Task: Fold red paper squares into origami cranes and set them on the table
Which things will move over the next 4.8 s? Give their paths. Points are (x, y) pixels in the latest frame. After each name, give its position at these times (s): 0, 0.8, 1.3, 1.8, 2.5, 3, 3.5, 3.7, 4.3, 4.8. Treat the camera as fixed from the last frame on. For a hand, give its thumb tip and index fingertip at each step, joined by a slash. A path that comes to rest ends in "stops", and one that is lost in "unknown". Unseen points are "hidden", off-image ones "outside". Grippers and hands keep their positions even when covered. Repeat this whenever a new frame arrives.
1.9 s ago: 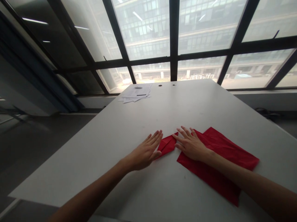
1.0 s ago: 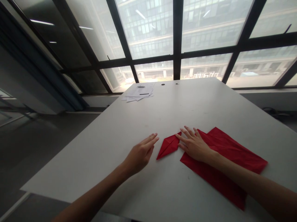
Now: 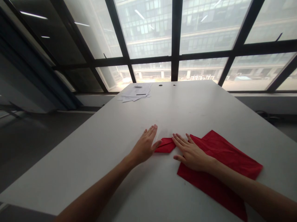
folded red origami paper: (166, 146) (168, 145) (170, 143) (169, 142) (168, 144) (166, 145) (166, 142) (163, 140) stops
left hand: (163, 144)/(161, 130) (164, 137)/(167, 146) (164, 145)/(167, 144) (166, 148)/(170, 144) (164, 146)/(171, 139) (162, 143)/(167, 140) (170, 154)/(170, 141) (167, 149)/(170, 147) (164, 148)/(166, 150) (163, 144)/(165, 147)
right hand: (173, 157)/(171, 137) (179, 138)/(179, 133) (178, 139)/(178, 138) (177, 146)/(174, 141) (177, 147)/(171, 143) (176, 156)/(171, 159) (179, 144)/(171, 144) (179, 146)/(170, 146) (177, 148)/(171, 145) (175, 151)/(167, 148)

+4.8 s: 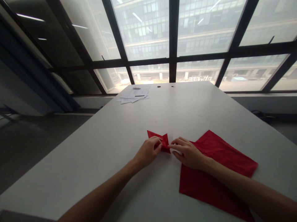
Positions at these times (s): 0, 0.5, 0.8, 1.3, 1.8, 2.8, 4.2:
left hand: (162, 145)/(164, 147) (161, 139)/(162, 142) (161, 139)/(162, 136) (162, 142)/(166, 143) (163, 144)/(166, 139) (161, 139)/(163, 143) (163, 149)/(167, 145)
right hand: (174, 152)/(166, 148) (172, 155)/(169, 153) (170, 158)/(167, 154) (170, 157)/(168, 153) (169, 160)/(168, 157) (175, 141)/(171, 134) (174, 146)/(169, 136)

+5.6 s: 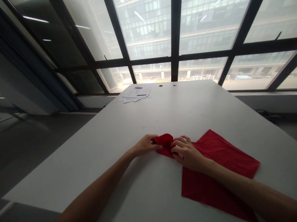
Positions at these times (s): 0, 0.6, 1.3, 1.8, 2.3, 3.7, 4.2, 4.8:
folded red origami paper: (165, 145) (175, 161) (170, 161) (168, 164) (164, 163) (173, 153) (173, 168) (174, 146)
left hand: (164, 148)/(164, 145) (172, 159)/(175, 153) (172, 143)/(171, 148) (173, 143)/(169, 150) (171, 142)/(171, 139) (170, 160)/(174, 146) (170, 155)/(172, 157) (171, 145)/(170, 143)
right hand: (173, 154)/(171, 156) (173, 146)/(174, 149) (176, 142)/(177, 150) (172, 149)/(173, 150) (173, 152)/(174, 148) (179, 148)/(177, 146) (177, 147)/(172, 144) (177, 138)/(175, 140)

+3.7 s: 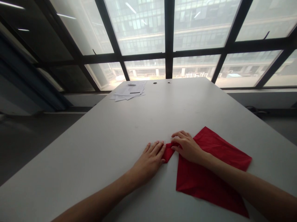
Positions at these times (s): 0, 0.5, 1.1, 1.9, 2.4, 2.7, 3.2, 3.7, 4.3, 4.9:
folded red origami paper: (168, 152) (167, 168) (169, 146) (167, 152) (168, 152) (168, 153) (167, 153) (168, 154) (172, 142) (171, 140)
left hand: (165, 160)/(168, 145) (164, 155)/(167, 156) (165, 145)/(164, 143) (162, 139)/(167, 139) (156, 137)/(163, 133) (158, 136)/(164, 134) (156, 135)/(161, 136) (155, 133)/(160, 136) (166, 145)/(163, 139) (168, 145)/(165, 145)
right hand: (173, 146)/(171, 145) (171, 146)/(166, 143) (171, 137)/(169, 139) (166, 156)/(165, 152) (168, 156)/(166, 152) (168, 157)/(166, 153) (168, 158)/(168, 157) (169, 158)/(169, 157) (170, 143)/(169, 139) (171, 143)/(172, 143)

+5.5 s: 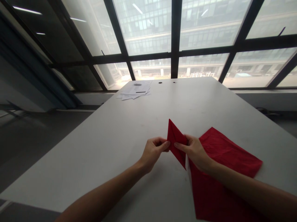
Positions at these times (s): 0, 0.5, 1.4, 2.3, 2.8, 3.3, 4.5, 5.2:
folded red origami paper: (176, 143) (172, 154) (167, 144) (168, 146) (166, 136) (164, 151) (167, 147) (167, 147)
left hand: (171, 142)/(171, 144) (171, 140)/(177, 140) (161, 133)/(163, 132) (161, 140)/(161, 140) (167, 139)/(170, 138) (163, 148)/(169, 139) (159, 150)/(160, 152) (159, 148)/(163, 146)
right hand: (175, 143)/(174, 140) (170, 155)/(171, 156) (170, 155)/(170, 154) (177, 149)/(176, 150) (176, 137)/(174, 144) (174, 159)/(166, 150) (174, 149)/(174, 152) (176, 147)/(174, 150)

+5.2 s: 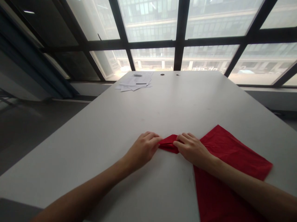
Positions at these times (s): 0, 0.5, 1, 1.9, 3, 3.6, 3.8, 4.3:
left hand: (161, 145)/(165, 142) (182, 184)/(175, 147) (176, 175)/(171, 146) (168, 158)/(171, 144) (180, 182)/(175, 148) (164, 168)/(153, 143) (172, 169)/(166, 142) (175, 174)/(172, 145)
right hand: (178, 144)/(176, 147) (178, 146)/(177, 149) (180, 150)/(175, 148) (180, 150)/(173, 148) (178, 150)/(173, 147) (179, 149)/(173, 147) (178, 149)/(174, 148) (181, 155)/(178, 149)

